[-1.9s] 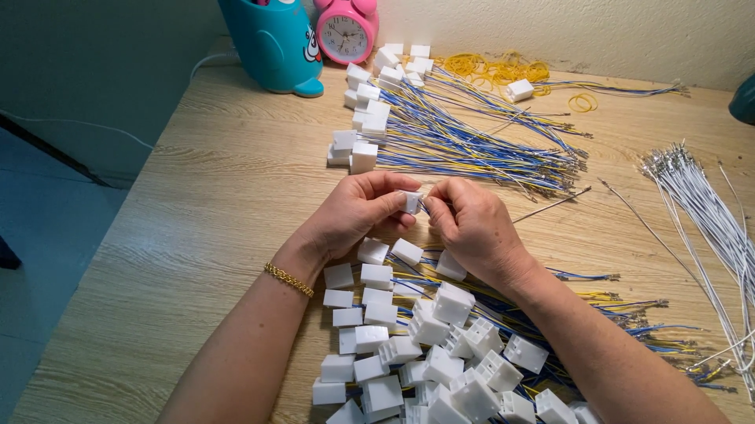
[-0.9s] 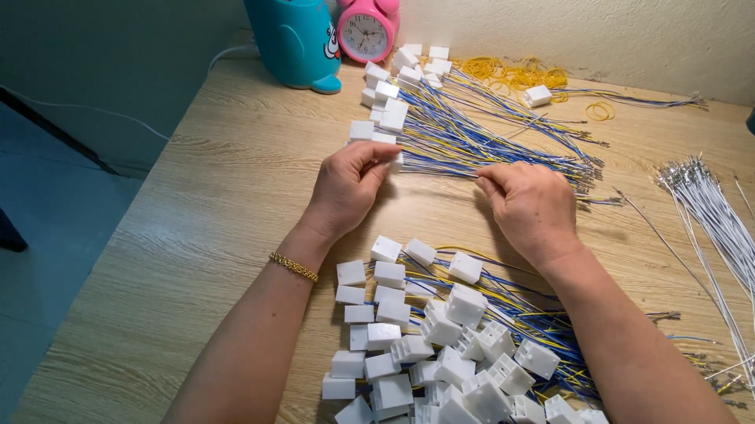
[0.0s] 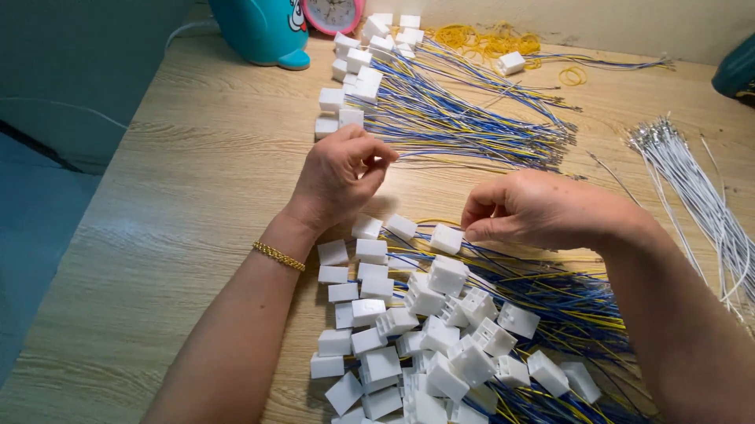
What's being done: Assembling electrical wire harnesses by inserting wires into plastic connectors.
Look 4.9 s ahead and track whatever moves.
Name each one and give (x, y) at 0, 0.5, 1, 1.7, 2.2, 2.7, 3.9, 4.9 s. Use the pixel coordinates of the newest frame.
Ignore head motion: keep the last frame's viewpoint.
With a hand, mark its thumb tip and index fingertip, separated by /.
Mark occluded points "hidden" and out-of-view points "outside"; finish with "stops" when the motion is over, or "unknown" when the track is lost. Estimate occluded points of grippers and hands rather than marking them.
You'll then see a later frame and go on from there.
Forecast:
white plastic connector with wires: (446, 239) (447, 241) (468, 160) (428, 177) (402, 165) (390, 159) (386, 163) (389, 167)
thin white wire with metal terminals: (625, 191) (625, 191) (625, 191) (625, 191) (625, 191) (613, 174) (424, 153) (418, 159)
left hand: (383, 162)/(392, 161) (428, 194)/(448, 185) (431, 178)/(444, 143) (427, 187)/(439, 173) (404, 176)/(413, 152) (388, 162)/(398, 143) (378, 165)/(395, 143) (383, 167)/(400, 148)
right hand: (472, 238)/(474, 240) (452, 256)/(456, 243) (484, 164)/(470, 150) (584, 274)/(578, 284) (613, 268)/(603, 276) (622, 178)/(619, 190) (435, 158)/(428, 155) (427, 160)/(429, 160)

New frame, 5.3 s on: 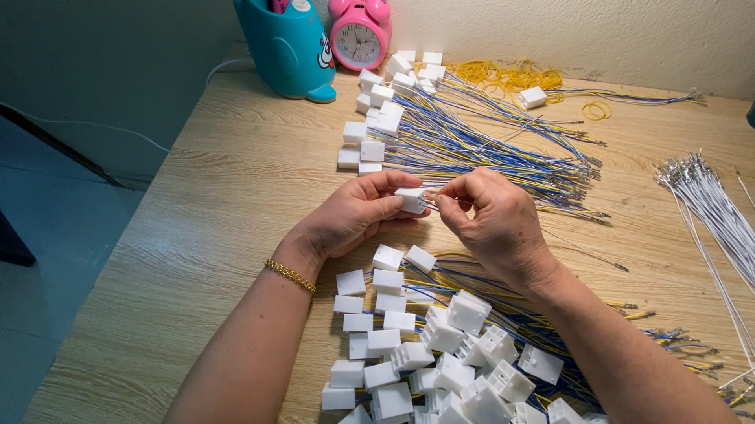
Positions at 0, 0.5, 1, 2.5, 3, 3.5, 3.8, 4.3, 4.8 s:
white plastic connector with wires: (410, 200) (412, 203) (413, 206) (403, 171) (390, 127) stops
white plastic connector with wires: (420, 258) (420, 258) (420, 258) (420, 258) (420, 258) (420, 258) (420, 258) (420, 250) (438, 205)
left hand: (403, 203)/(420, 183) (407, 205)/(423, 185) (408, 207)/(424, 190) (396, 172)/(411, 150) (355, 141)/(343, 108) (441, 170)/(443, 120) (448, 177)/(448, 135) (419, 193)/(439, 180) (439, 192)/(452, 180)
right hand: (440, 197)/(444, 201) (438, 198)/(438, 199) (432, 203)/(433, 208) (459, 190)/(449, 190) (480, 128)/(477, 137) (483, 194)/(471, 187) (553, 212)/(561, 178) (419, 266)/(429, 251) (460, 218)/(448, 208)

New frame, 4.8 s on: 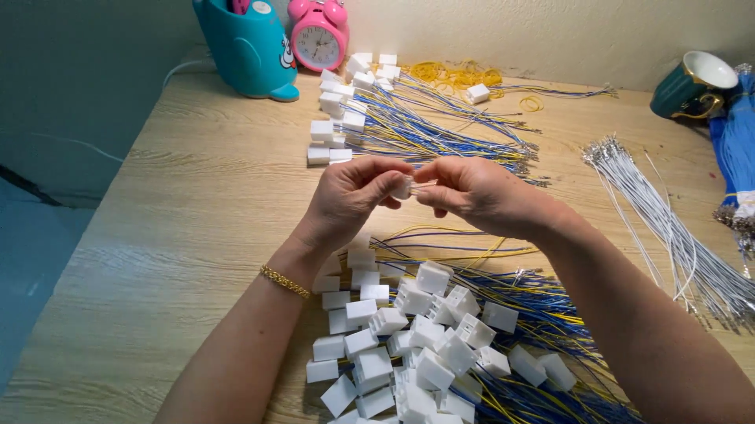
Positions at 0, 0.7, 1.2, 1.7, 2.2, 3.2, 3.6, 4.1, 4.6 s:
white plastic connector with wires: (401, 186) (380, 190) stops
thin white wire with metal terminals: hidden hidden hidden (654, 172) (652, 107) (414, 175) (413, 177) (415, 185) (413, 185)
left hand: (401, 173)/(412, 163) (380, 190)/(388, 176) (383, 198)/(387, 177) (380, 199)/(384, 175) (381, 186)/(388, 182) (378, 193)/(385, 167) stops
right hand: (421, 196)/(410, 189) (609, 150)/(604, 149) (647, 157)/(650, 153) (659, 177)/(660, 178) (667, 109)/(673, 112) (426, 173)/(422, 183) (427, 177)/(421, 186) (424, 189)/(424, 191) (425, 183)/(424, 186)

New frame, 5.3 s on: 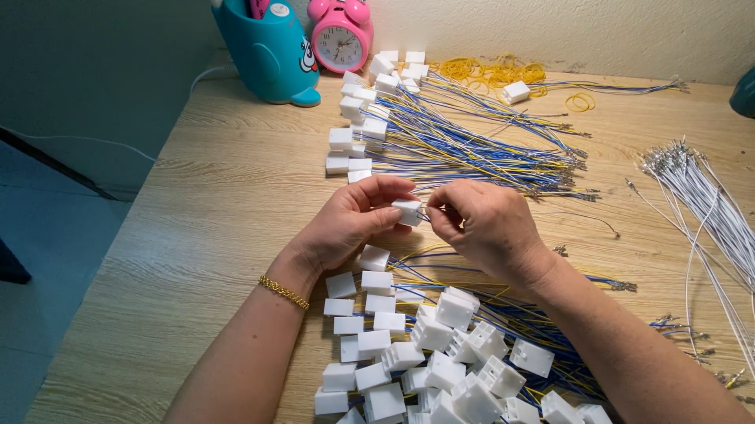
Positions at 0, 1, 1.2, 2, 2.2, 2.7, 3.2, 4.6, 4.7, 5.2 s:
white plastic connector with wires: (407, 212) (409, 207) (392, 171) (375, 80) stops
white plastic connector with wires: (532, 358) (532, 358) (532, 358) (532, 358) (532, 358) (530, 357) (584, 269) (407, 210) (408, 213) (400, 206)
thin white wire with metal terminals: hidden hidden hidden hidden hidden hidden hidden outside (739, 192) (432, 196)
left hand: (401, 213)/(413, 185) (404, 209)/(408, 171) (386, 175)/(388, 136) (387, 152)/(396, 126) (410, 199)/(422, 180) (436, 233)/(448, 220) (438, 226)/(457, 211) (406, 215)/(417, 196) (409, 219)/(419, 197) (405, 193)/(411, 188)
right hand: (436, 204)/(435, 209) (435, 205)/(430, 201) (450, 212)/(437, 201) (448, 244)/(448, 244) (435, 273)/(447, 285) (550, 384)/(541, 359) (603, 295)/(578, 271) outside/(746, 214) (736, 188)/(722, 192) (447, 205)/(440, 204)

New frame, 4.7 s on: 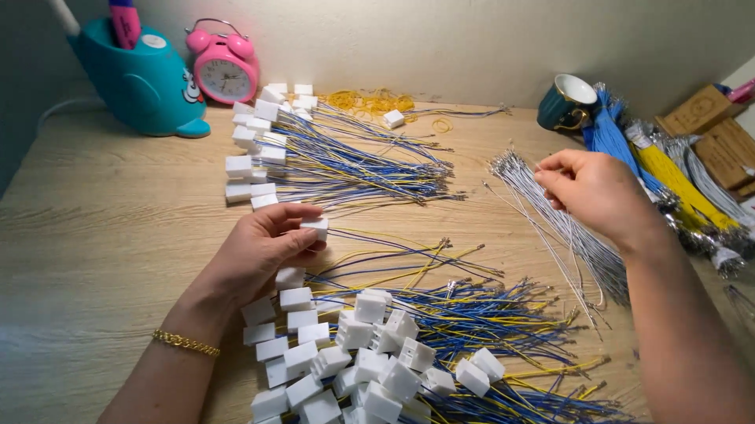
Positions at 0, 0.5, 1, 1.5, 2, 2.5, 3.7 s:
white plastic connector with wires: (314, 228) (307, 223) (306, 214) (304, 217) (309, 218) stops
thin white wire with metal terminals: (543, 179) (334, 209) (349, 202) (349, 207) (338, 214) (336, 218) (329, 217)
left hand: (316, 233)/(323, 213) (309, 210)/(314, 206) (300, 214)/(309, 191) (298, 215)/(309, 193) (302, 218)/(314, 197) (307, 222)/(318, 201) (307, 219)/(318, 203)
right hand: (540, 176)/(535, 181) (348, 215)/(342, 216) (360, 201)/(364, 207) (360, 206)/(366, 215) (348, 212)/(349, 219) (342, 215)/(349, 221) (335, 220)/(340, 224)

